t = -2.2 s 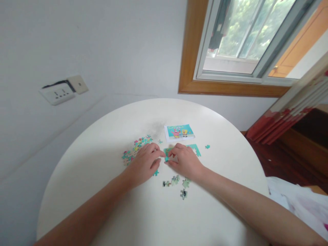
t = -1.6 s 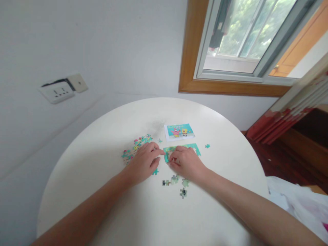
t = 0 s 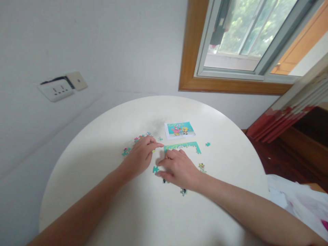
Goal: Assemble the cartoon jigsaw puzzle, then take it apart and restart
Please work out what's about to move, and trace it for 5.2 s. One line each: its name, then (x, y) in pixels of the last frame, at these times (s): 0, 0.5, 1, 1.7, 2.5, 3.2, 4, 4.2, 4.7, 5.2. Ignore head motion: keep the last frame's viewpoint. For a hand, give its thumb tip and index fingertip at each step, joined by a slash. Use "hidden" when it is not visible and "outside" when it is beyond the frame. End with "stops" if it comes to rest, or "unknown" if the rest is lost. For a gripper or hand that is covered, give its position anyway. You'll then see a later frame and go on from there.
teal jigsaw piece: (155, 169) (156, 170) (167, 163) stops
teal jigsaw piece: (208, 144) (208, 144) (208, 144) (208, 144) (208, 144) (208, 144) (207, 144) (208, 147) (205, 157) (201, 155)
left hand: (149, 150)/(163, 147) (154, 150)/(162, 147) (157, 155)/(166, 154) (160, 158)/(165, 157) stops
right hand: (159, 175)/(158, 166) (161, 173)/(159, 167) (172, 166)/(170, 162) (170, 166)/(170, 161) (172, 165)/(171, 161) (174, 163)/(170, 165) (208, 146)/(207, 145) (210, 149)/(206, 147) (211, 161)/(205, 158) (202, 160)/(202, 151)

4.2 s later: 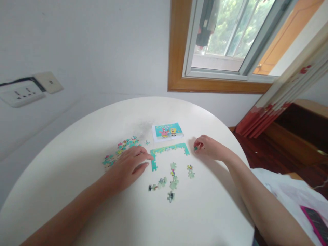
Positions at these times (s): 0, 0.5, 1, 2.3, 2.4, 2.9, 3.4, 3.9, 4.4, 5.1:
teal jigsaw piece: (196, 148) (193, 160) (188, 157) (188, 157) (189, 156) (189, 156) (188, 155) (190, 157) hidden hidden
left hand: (145, 163)/(152, 161) (145, 164)/(152, 161) (146, 164)/(152, 162) (147, 164)/(153, 163) (147, 164)/(153, 162) (146, 165)/(152, 162) (147, 165)/(153, 163) (147, 165)/(153, 163) (147, 165)/(154, 163) (149, 168)/(158, 167)
right hand: (198, 151)/(195, 149) (199, 163)/(192, 160) (190, 162)/(190, 153) (191, 162)/(189, 156) (190, 161)/(189, 156) (191, 161)/(189, 156) (192, 159)/(190, 156) (199, 155)/(190, 158) (189, 159)/(181, 160) (179, 168)/(175, 167)

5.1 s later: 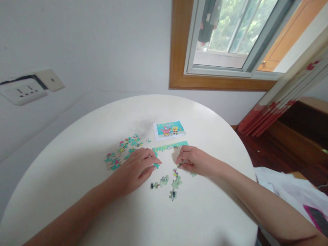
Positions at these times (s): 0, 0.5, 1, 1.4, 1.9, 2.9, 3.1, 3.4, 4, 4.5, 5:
pale green jigsaw piece: (178, 165) (179, 165) (177, 163) (174, 165) (171, 160) (155, 167) (155, 167) (156, 169) (164, 166) (173, 159) (196, 160)
left hand: (151, 165)/(160, 165) (151, 165)/(160, 164) (151, 165)/(160, 164) (151, 165)/(160, 164) (158, 164)/(163, 161) (150, 165)/(151, 170) (151, 165)/(152, 168) (152, 167)/(152, 171) (159, 166)/(160, 168) (159, 166)/(164, 167) (153, 160)/(158, 159)
right hand: (182, 166)/(178, 165) (185, 164)/(181, 165) (183, 164)/(179, 163) (181, 165)/(178, 165) (176, 159)/(175, 161) (172, 182)/(167, 183) (171, 182)/(163, 181) (172, 174)/(166, 177) (167, 169)/(167, 170) (177, 156)/(177, 160) (198, 158)/(198, 161)

